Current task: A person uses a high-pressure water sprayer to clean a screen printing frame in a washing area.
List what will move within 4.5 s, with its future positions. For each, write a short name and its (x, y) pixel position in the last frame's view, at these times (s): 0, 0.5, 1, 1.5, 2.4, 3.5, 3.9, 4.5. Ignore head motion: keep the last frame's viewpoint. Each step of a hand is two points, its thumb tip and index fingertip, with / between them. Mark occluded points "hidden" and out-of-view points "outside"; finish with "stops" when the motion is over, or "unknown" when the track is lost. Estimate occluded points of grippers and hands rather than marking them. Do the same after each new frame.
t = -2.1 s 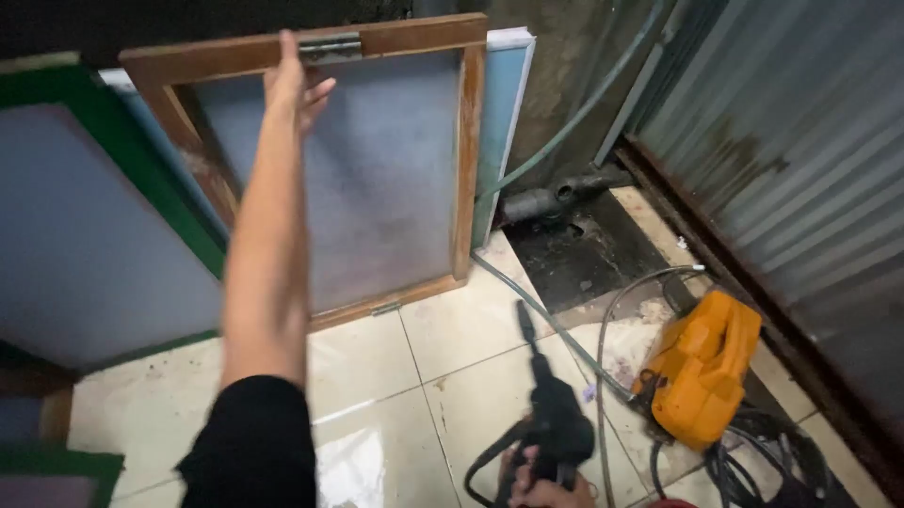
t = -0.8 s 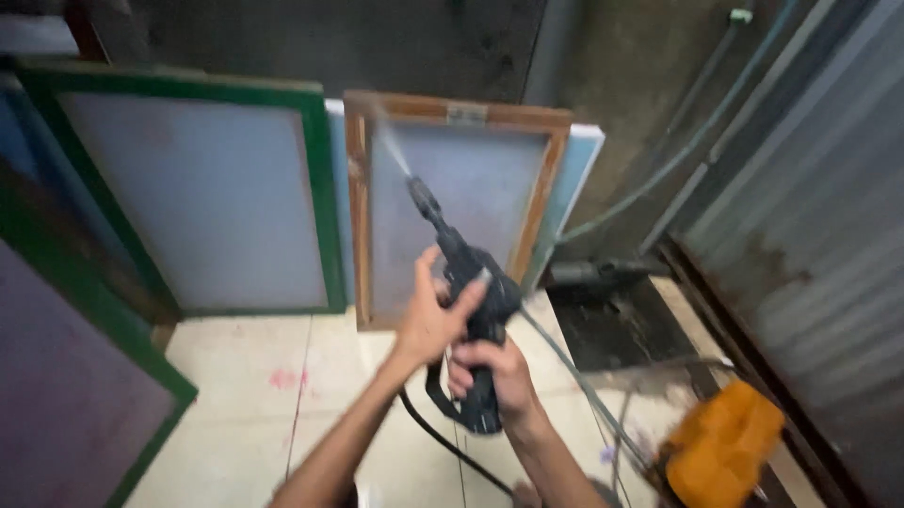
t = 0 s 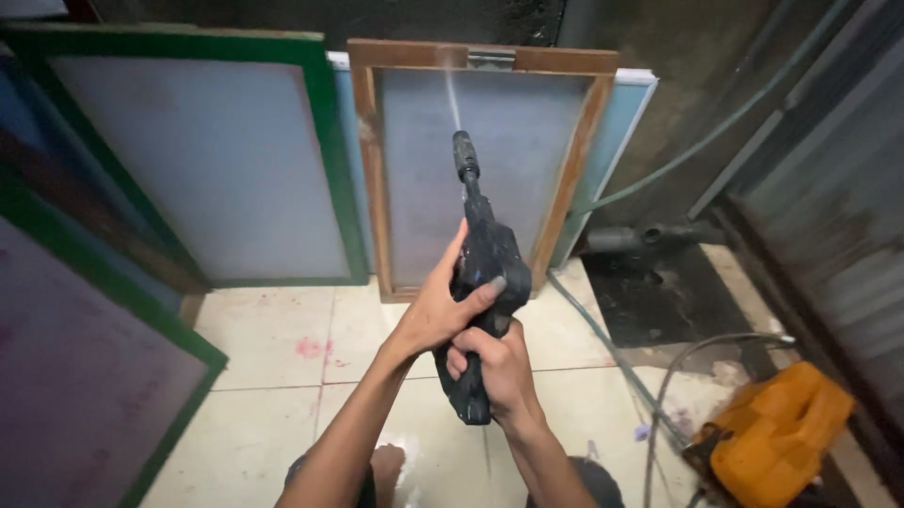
black pressure washer spray gun: (490, 265) (423, 291) (474, 268) (546, 277) (557, 322) (485, 303) (465, 303) (541, 337)
left hand: (501, 282)/(469, 214) (463, 325)/(397, 232) (497, 305)/(447, 228) (559, 315)/(528, 231) (568, 354)/(559, 273) (510, 337)/(464, 257) (484, 329)/(450, 259) (554, 379)/(535, 293)
right hand: (454, 341)/(466, 357) (401, 362)/(405, 352) (441, 342)/(443, 332) (497, 333)/(500, 333) (504, 363)/(507, 372) (470, 366)/(479, 365) (437, 367)/(441, 371) (493, 386)/(501, 395)

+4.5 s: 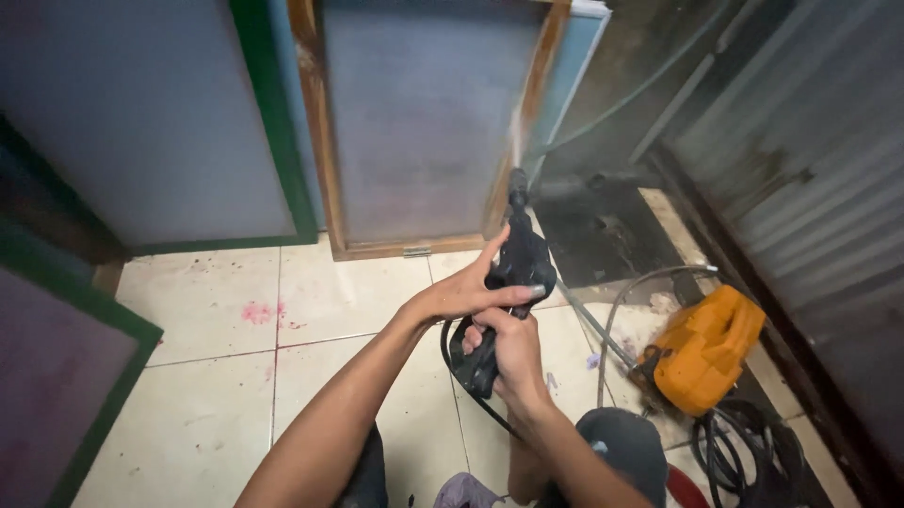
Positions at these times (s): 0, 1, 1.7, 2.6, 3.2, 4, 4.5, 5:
black pressure washer spray gun: (518, 265) (511, 264) (510, 258) (472, 271) (422, 267) (417, 302) (459, 299) (499, 309)
left hand: (536, 301)/(508, 224) (527, 294)/(506, 222) (526, 292)/(506, 211) (501, 288)/(442, 223) (446, 277)/(388, 228) (455, 339)/(397, 261) (480, 337)/(437, 256) (522, 345)/(484, 262)
right hand: (472, 318)/(481, 326) (461, 317)/(470, 321) (461, 316)/(470, 323) (455, 331)/(465, 335) (409, 333)/(412, 324) (384, 368)/(388, 371) (424, 362)/(427, 379) (460, 362)/(465, 370)

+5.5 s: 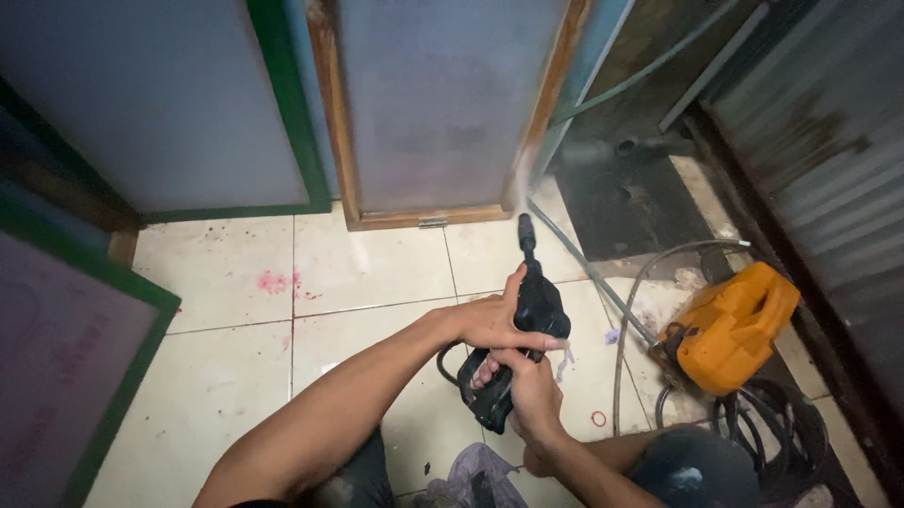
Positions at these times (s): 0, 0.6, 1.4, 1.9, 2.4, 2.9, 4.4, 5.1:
black pressure washer spray gun: (535, 310) (505, 307) (428, 296) (432, 303) (461, 297) (509, 296) (526, 292) (450, 282)
left hand: (555, 346)/(525, 262) (528, 325)/(479, 265) (455, 311)/(400, 265) (452, 301)/(407, 273) (481, 298)/(440, 268) (531, 303)/(489, 270) (550, 317)/(518, 260) (475, 292)/(430, 243)
right hand: (494, 355)/(494, 372) (478, 362)/(487, 373) (407, 360)/(415, 362) (408, 357)/(409, 359) (433, 351)/(431, 353) (473, 341)/(475, 346) (485, 331)/(486, 340) (427, 340)/(434, 344)

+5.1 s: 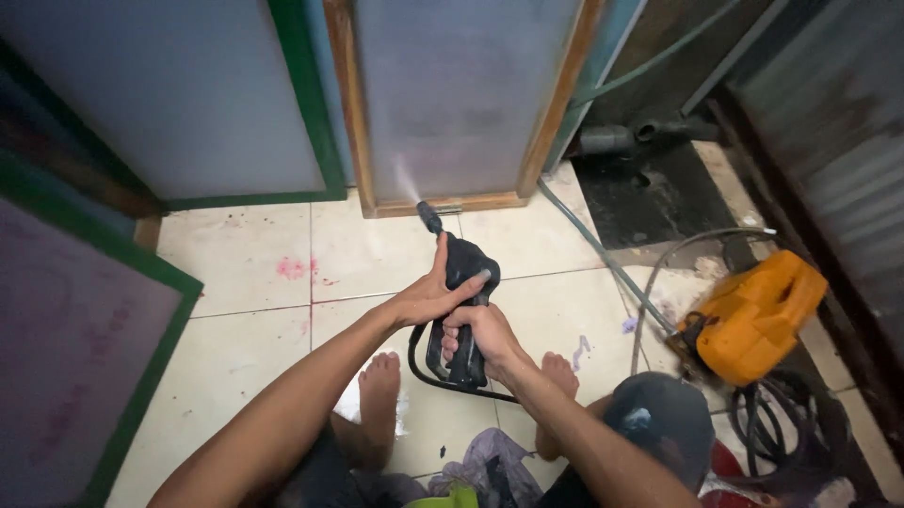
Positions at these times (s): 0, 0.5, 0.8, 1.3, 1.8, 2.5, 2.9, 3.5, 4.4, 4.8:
black pressure washer spray gun: (466, 270) (442, 265) (478, 268) (541, 260) (499, 257) (499, 285) (524, 278) (538, 243) (521, 230) (521, 229)
left hand: (492, 280)/(446, 231) (485, 281)/(422, 231) (533, 290)/(469, 218) (583, 301)/(528, 219) (547, 282)/(481, 217) (473, 185)/(499, 201) (507, 184)/(515, 200) (522, 177)/(532, 219) (557, 246)/(507, 205) (557, 248)/(505, 209)
right hand: (443, 328)/(450, 331) (420, 329)/(425, 337) (441, 328)/(444, 332) (493, 313)/(497, 321) (465, 316)/(467, 316) (468, 338)/(480, 326) (491, 325)/(500, 313) (498, 280)/(509, 276) (489, 285)/(491, 289) (488, 289)/(488, 292)

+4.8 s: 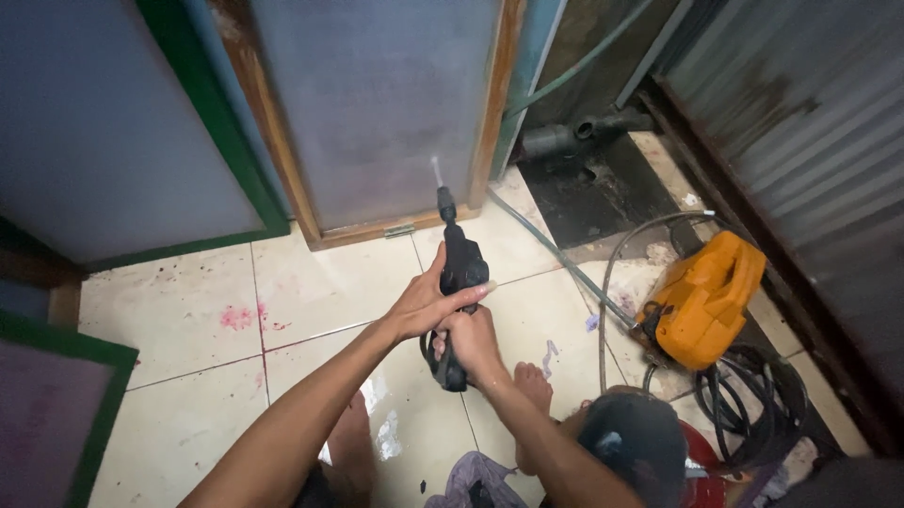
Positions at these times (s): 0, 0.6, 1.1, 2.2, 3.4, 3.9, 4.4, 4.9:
left hand: (497, 292)/(445, 246) (502, 293)/(448, 244) (500, 291)/(444, 245) (498, 294)/(458, 238) (509, 303)/(463, 238) (504, 299)/(461, 235) stops

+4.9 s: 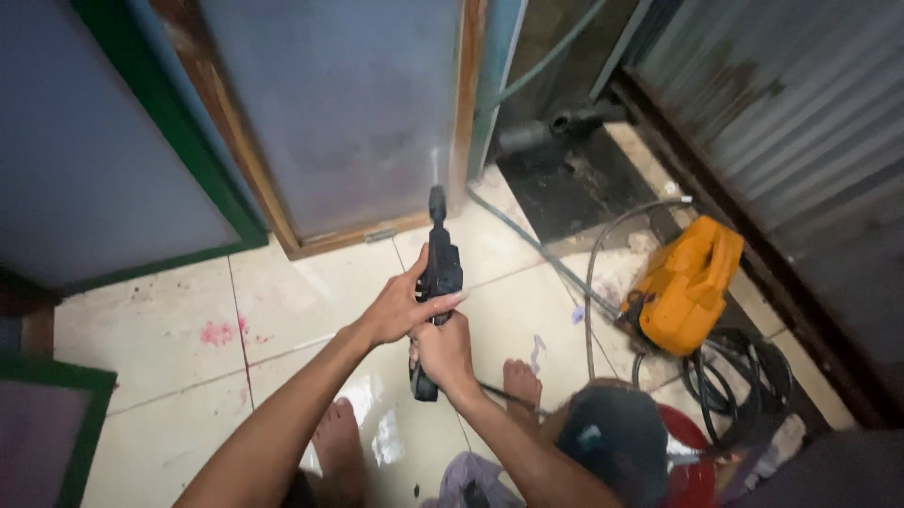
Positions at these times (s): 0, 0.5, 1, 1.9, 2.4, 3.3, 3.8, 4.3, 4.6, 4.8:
black pressure washer spray gun: (442, 270) (442, 276) (424, 275) (418, 281) (405, 273) (418, 283) stops
left hand: (465, 297)/(427, 241) (477, 294)/(423, 248) (459, 297)/(403, 257) (458, 296)/(395, 249) (437, 294)/(385, 248) (465, 297)/(397, 245) stops
right hand: (416, 334)/(413, 342) (427, 341)/(425, 342) (415, 346)/(413, 350) (412, 349)/(407, 351) (396, 343)/(394, 348) (407, 346)/(404, 352) (417, 344)/(415, 350) (410, 347)/(406, 352) stops

